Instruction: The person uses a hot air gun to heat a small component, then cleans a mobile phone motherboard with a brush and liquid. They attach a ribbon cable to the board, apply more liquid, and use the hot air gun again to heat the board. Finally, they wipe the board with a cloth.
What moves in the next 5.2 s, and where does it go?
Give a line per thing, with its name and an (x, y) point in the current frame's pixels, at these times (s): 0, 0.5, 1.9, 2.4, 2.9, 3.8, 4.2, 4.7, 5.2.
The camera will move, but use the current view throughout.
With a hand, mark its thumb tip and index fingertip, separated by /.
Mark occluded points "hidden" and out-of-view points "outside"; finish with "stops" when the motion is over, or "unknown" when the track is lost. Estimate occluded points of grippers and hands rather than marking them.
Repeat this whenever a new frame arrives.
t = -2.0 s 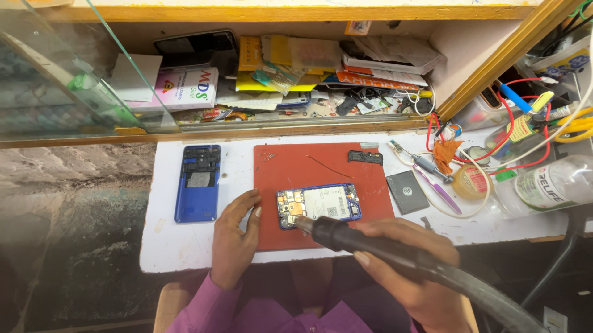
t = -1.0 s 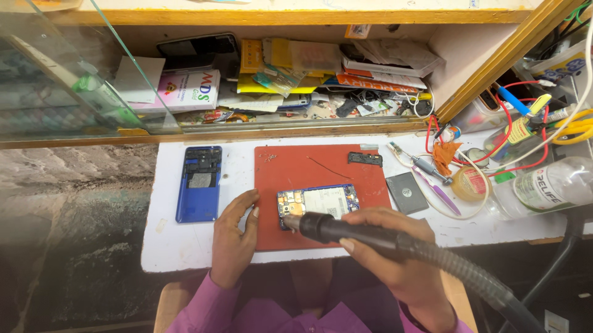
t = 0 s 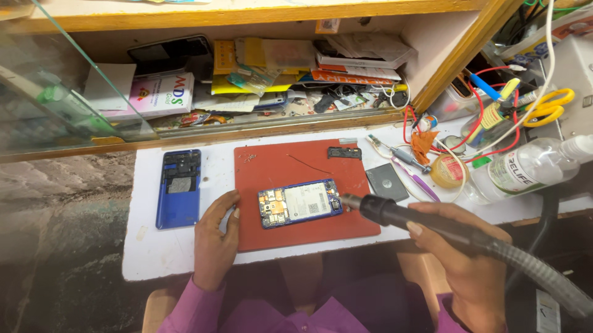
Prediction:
black hot air gun: (417, 222) (476, 237) outside outside outside stops
right hand: (413, 228)/(418, 206) (490, 259)/(486, 232) outside outside outside (569, 242)/(591, 245) (534, 191)/outside (545, 192)/outside (579, 232)/outside

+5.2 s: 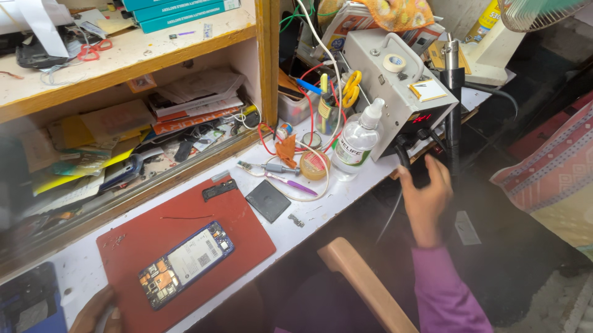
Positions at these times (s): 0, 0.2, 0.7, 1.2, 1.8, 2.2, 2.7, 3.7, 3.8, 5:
thin black antenna cable: (187, 217) (187, 217) (187, 217) (187, 217) (178, 226) (179, 244) (180, 230) stops
small orange cloth: (286, 150) (286, 150) (286, 150) (286, 150) (286, 150) (286, 150) (286, 150) (287, 148) (282, 146) (225, 244)
left hand: (115, 307)/(110, 293) (120, 313)/(113, 295) (121, 310)/(113, 294) (129, 306)/(119, 292) (135, 273)/(134, 262) (147, 256)/(156, 249) (158, 297)/(132, 266) (167, 308)/(137, 266) (153, 293)/(128, 266) (197, 262)/(212, 248)
right hand: (399, 170)/(427, 153) (379, 205)/(387, 195) (255, 245)/(251, 237) (214, 217)/(211, 211) (210, 219)/(208, 215) (205, 234)/(202, 228) (206, 215)/(203, 209) (287, 150)/(291, 146) (289, 147)/(293, 144) (238, 237)/(228, 221)

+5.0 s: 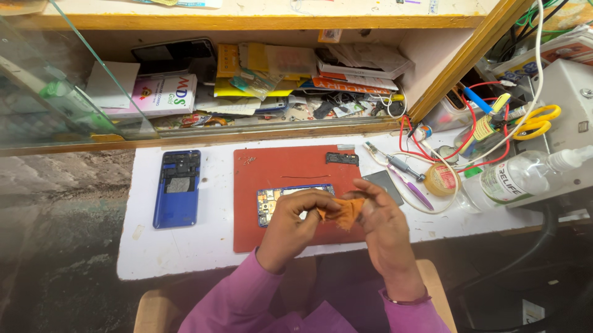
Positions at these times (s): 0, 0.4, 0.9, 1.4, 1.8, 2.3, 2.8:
small orange cloth: (343, 211) (352, 210) (354, 203) (370, 202) (390, 182) (393, 194) (381, 205)
left hand: (314, 212)/(334, 208) (340, 211)/(334, 190) (349, 221)/(338, 187) (372, 199)/(372, 192) (378, 178)/(386, 178) (391, 199)/(380, 177) (372, 189)/(377, 179)
right hand: (358, 211)/(356, 192) (352, 212)/(357, 206) (351, 214)/(356, 195) (393, 204)/(389, 194) (536, 191)/(573, 179) (405, 203)/(401, 193) (389, 208)/(390, 193)

